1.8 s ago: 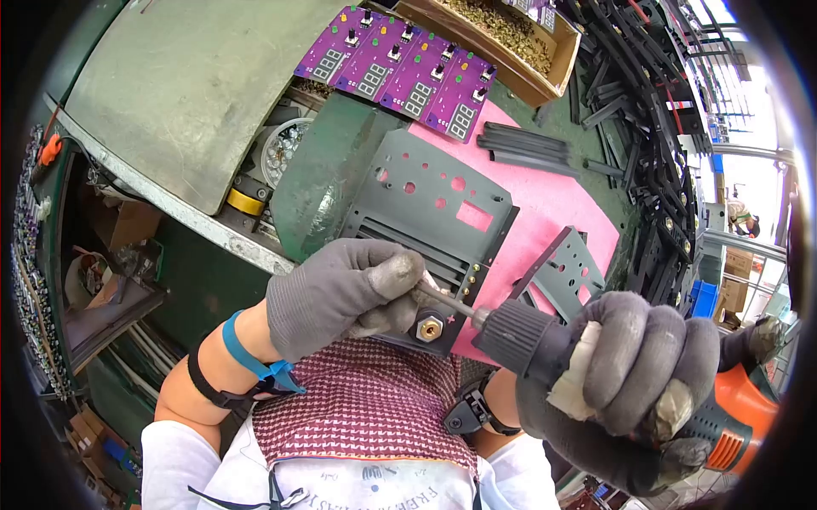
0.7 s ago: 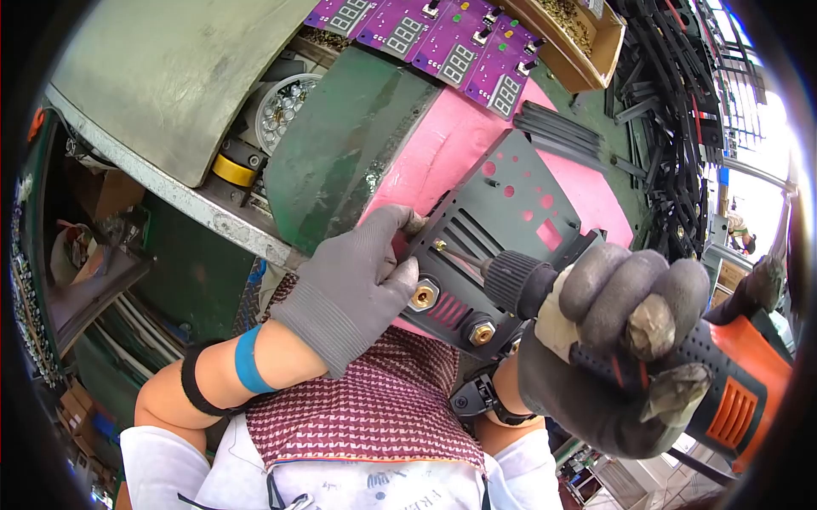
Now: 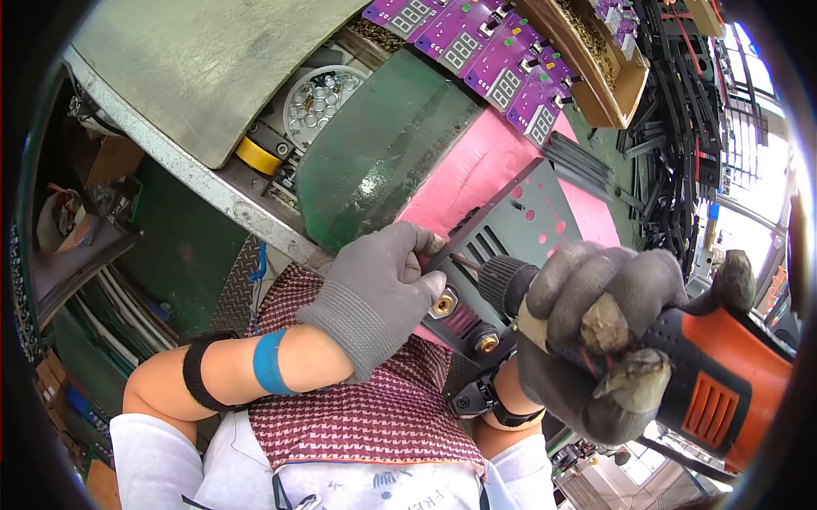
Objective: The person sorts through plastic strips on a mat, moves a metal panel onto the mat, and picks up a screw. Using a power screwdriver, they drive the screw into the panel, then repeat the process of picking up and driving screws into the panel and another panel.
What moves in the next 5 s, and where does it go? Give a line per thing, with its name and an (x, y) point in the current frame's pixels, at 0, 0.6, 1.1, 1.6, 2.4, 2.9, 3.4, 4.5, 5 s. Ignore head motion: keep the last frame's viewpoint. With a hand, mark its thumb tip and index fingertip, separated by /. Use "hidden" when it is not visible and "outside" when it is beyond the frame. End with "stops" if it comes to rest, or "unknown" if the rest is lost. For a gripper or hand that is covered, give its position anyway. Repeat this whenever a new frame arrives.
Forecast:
orange and black power screwdriver: (638, 344) (669, 367) (679, 377) (668, 343) (654, 321) (667, 360) (690, 362) (700, 323) (687, 286)
small brass screw: hidden (458, 228) (462, 242) (521, 257) (498, 246) hidden hidden hidden hidden
small brass screw: hidden hidden hidden hidden hidden hidden (449, 233) (529, 231) (503, 214)
left hand: (442, 285)/(430, 251) (433, 220)/(456, 219) (451, 227)/(468, 235) (444, 278)/(460, 221) (442, 279)/(442, 232) (428, 248)/(444, 226) (465, 206)/(467, 226) (492, 230)/(481, 194) (468, 251)/(467, 206)
right hand: (629, 412)/(742, 251) (668, 472)/(693, 390) (680, 478)/(702, 402) (706, 396)/(693, 341) (680, 361)/(656, 307) (695, 434)/(697, 373) (712, 450)/(720, 380) (729, 359)/(712, 323) (692, 259)/(679, 240)

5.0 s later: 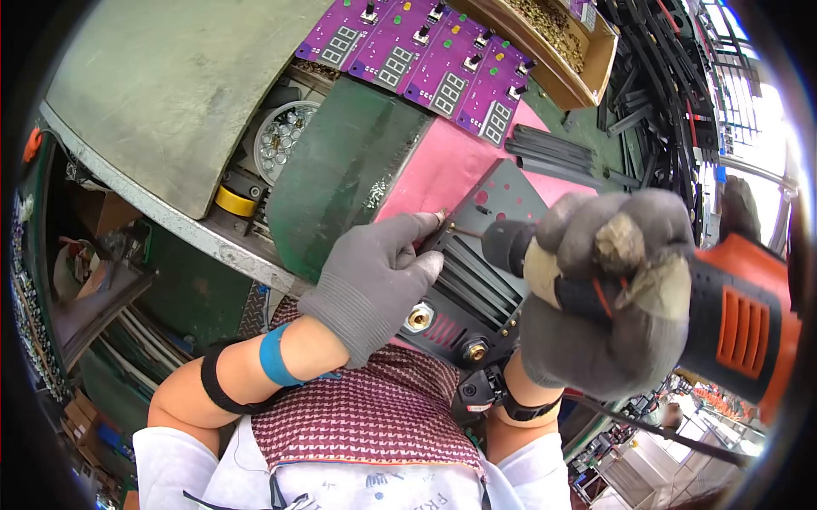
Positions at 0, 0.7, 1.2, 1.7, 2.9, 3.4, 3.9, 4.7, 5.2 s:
orange and black power screwdriver: (645, 293) (654, 329) (665, 381) (666, 390) (644, 321) (632, 316) (653, 397) (662, 425) (667, 424)
dark vented metal panel: (483, 264) (485, 263) (485, 263) (485, 263) (482, 266) (478, 269) (465, 268) (520, 283) (520, 283)
small brass screw: hidden hidden hidden hidden hidden hidden (389, 244) (396, 193) (396, 193)
small brass screw: hidden hidden hidden hidden hidden hidden (396, 229) (395, 172) (395, 172)
small brass screw: (451, 227) (454, 231) (456, 235) hidden (450, 229) (450, 229) (422, 204) (420, 149) (420, 149)
small brass screw: hidden hidden (419, 243) hidden (454, 248) (441, 248) (408, 214) (406, 159) (406, 159)
left hand: (433, 264)/(430, 219) (411, 253)/(424, 214) (414, 212)/(429, 258) (442, 213)/(453, 261) (420, 278)/(419, 235) (416, 279)/(418, 238) (360, 239)/(368, 207) (593, 333)/(567, 345) (595, 322)/(571, 351)
right hand: (648, 260)/(632, 236) (686, 357)/(671, 307) (691, 464)/(699, 383) (666, 490)/(687, 409) (685, 281)/(636, 260) (607, 343)/(596, 288) (672, 418)/(673, 384) (666, 448)/(671, 429) (668, 456)/(675, 431)

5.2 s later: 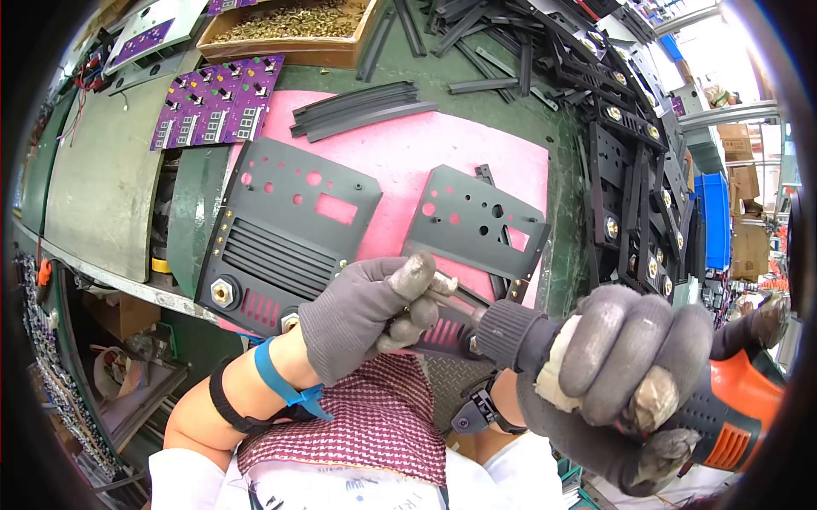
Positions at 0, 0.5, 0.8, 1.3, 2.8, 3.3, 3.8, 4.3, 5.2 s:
orange and black power screwdriver: (625, 379) (618, 344) (611, 334) (607, 340) (444, 305) (504, 335) (584, 361) (598, 367) (659, 344)
dark vented metal panel: (288, 236) (294, 243) (285, 225) (268, 195) stops
small brass screw: hidden (422, 273) (423, 262) (451, 278) (387, 277) hidden hidden hidden (414, 276)
small brass screw: hidden hidden hidden hidden hidden (360, 293) (400, 277) (400, 286) (490, 265)
left hand: (421, 244)/(445, 299) (211, 243)/(195, 228) (203, 228)/(200, 222) (401, 302)/(395, 249) (392, 313)/(394, 286) (371, 300)/(387, 274) (386, 253)/(401, 280) (388, 245)/(416, 282) (430, 184)/(419, 190)
right hand: (644, 461)/(663, 388) (634, 389)/(633, 332) (620, 379)/(614, 316) (606, 380)/(612, 333) (426, 360)/(442, 293) (511, 413)/(531, 339) (605, 466)/(621, 378) (614, 475)/(636, 390) (661, 412)/(672, 357)

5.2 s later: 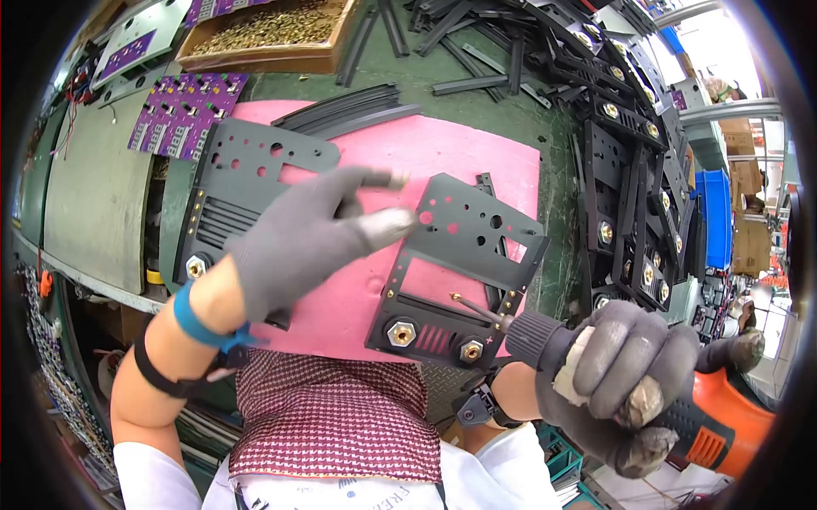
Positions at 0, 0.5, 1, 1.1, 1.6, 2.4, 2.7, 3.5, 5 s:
orange and black power screwdriver: (632, 389) (646, 339) (661, 338) (676, 334) (669, 307) (667, 322) (657, 284) (494, 233) (568, 344)
dark vented metal panel: (457, 272) (457, 272) (437, 282) (439, 282) (470, 254) (460, 262) (467, 251) (457, 260) (453, 255)
black plastic strip: (490, 242) (491, 234) (456, 229) (462, 231) (497, 204) hidden hidden hidden hidden
small brass screw: (454, 297) (480, 274) (497, 272) (508, 270) (522, 254) (525, 259) (496, 247) (402, 231) (412, 234)
left hand: (402, 201)/(398, 202) (503, 158)/(477, 172) (400, 219)/(408, 173) (408, 215)/(415, 181) (416, 183)/(392, 187) (406, 252)/(387, 266) (425, 245)/(410, 226) (398, 280)/(404, 229) (376, 236)/(403, 273)
right hand: (622, 462)/(645, 402) (634, 431)/(745, 272) (674, 399)/(750, 265) (681, 392)/(752, 269) (682, 350)/(677, 329) (677, 372)/(677, 340) (639, 362)/(678, 259) (555, 263)/(501, 193) (600, 458)/(636, 352)

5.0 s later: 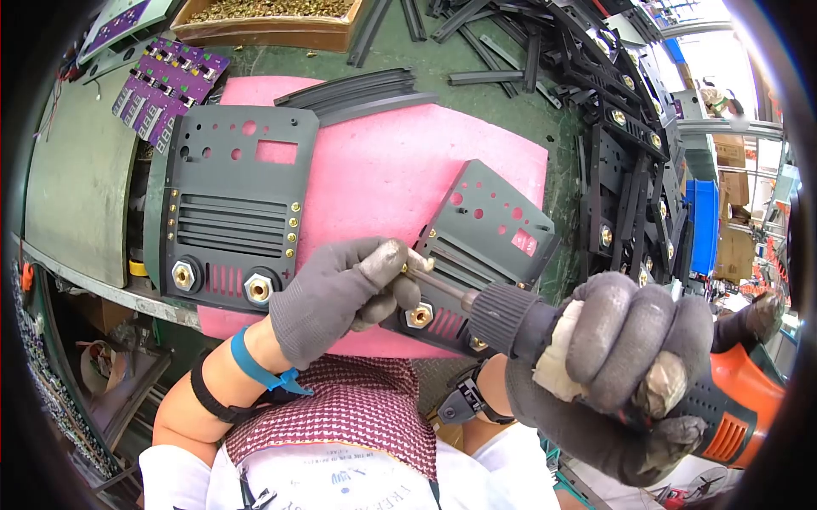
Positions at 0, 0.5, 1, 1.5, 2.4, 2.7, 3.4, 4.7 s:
orange and black power screwdriver: (625, 366) (616, 361) (590, 278) (580, 238) (599, 368) (601, 368) (602, 382) (525, 280)
small brass screw: (405, 266) (414, 258) (431, 243) (426, 241) (426, 246) (426, 247) hidden hidden
left hand: (399, 236)/(420, 274) (415, 256)/(424, 262) (406, 294)/(406, 239) (402, 290)/(405, 243) (400, 251)/(407, 229) (398, 248)/(401, 225) (399, 237)/(416, 254) (404, 291)/(405, 251)
right hand: (653, 458)/(677, 372) (648, 427)/(642, 353) (609, 294)/(574, 256) (584, 254)/(542, 230) (626, 458)/(644, 380) (616, 469)/(636, 391) (622, 467)/(634, 393) (527, 361)/(525, 301)

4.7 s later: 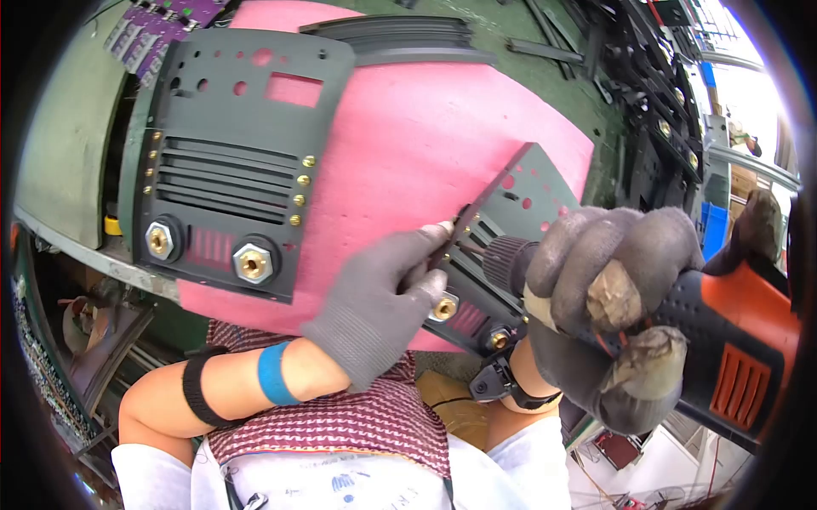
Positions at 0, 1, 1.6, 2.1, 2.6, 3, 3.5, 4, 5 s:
orange and black power screwdriver: (645, 321) (647, 353) (643, 351) (646, 360) (637, 357) (637, 356) (635, 350) (635, 352) (659, 348)
left hand: (433, 280)/(436, 231) (409, 289)/(412, 241) (405, 289)/(410, 241) (407, 290)/(414, 240) (404, 289)/(411, 241) (403, 286)/(413, 240) (407, 286)/(415, 240) stops
right hand: (636, 419)/(636, 345) (662, 389)/(695, 332) (668, 386)/(677, 360) (672, 384)/(673, 371) (642, 373)/(642, 371) (634, 382)/(647, 372) (643, 378)/(702, 343) (652, 378)/(711, 333) (659, 397)/(718, 312)

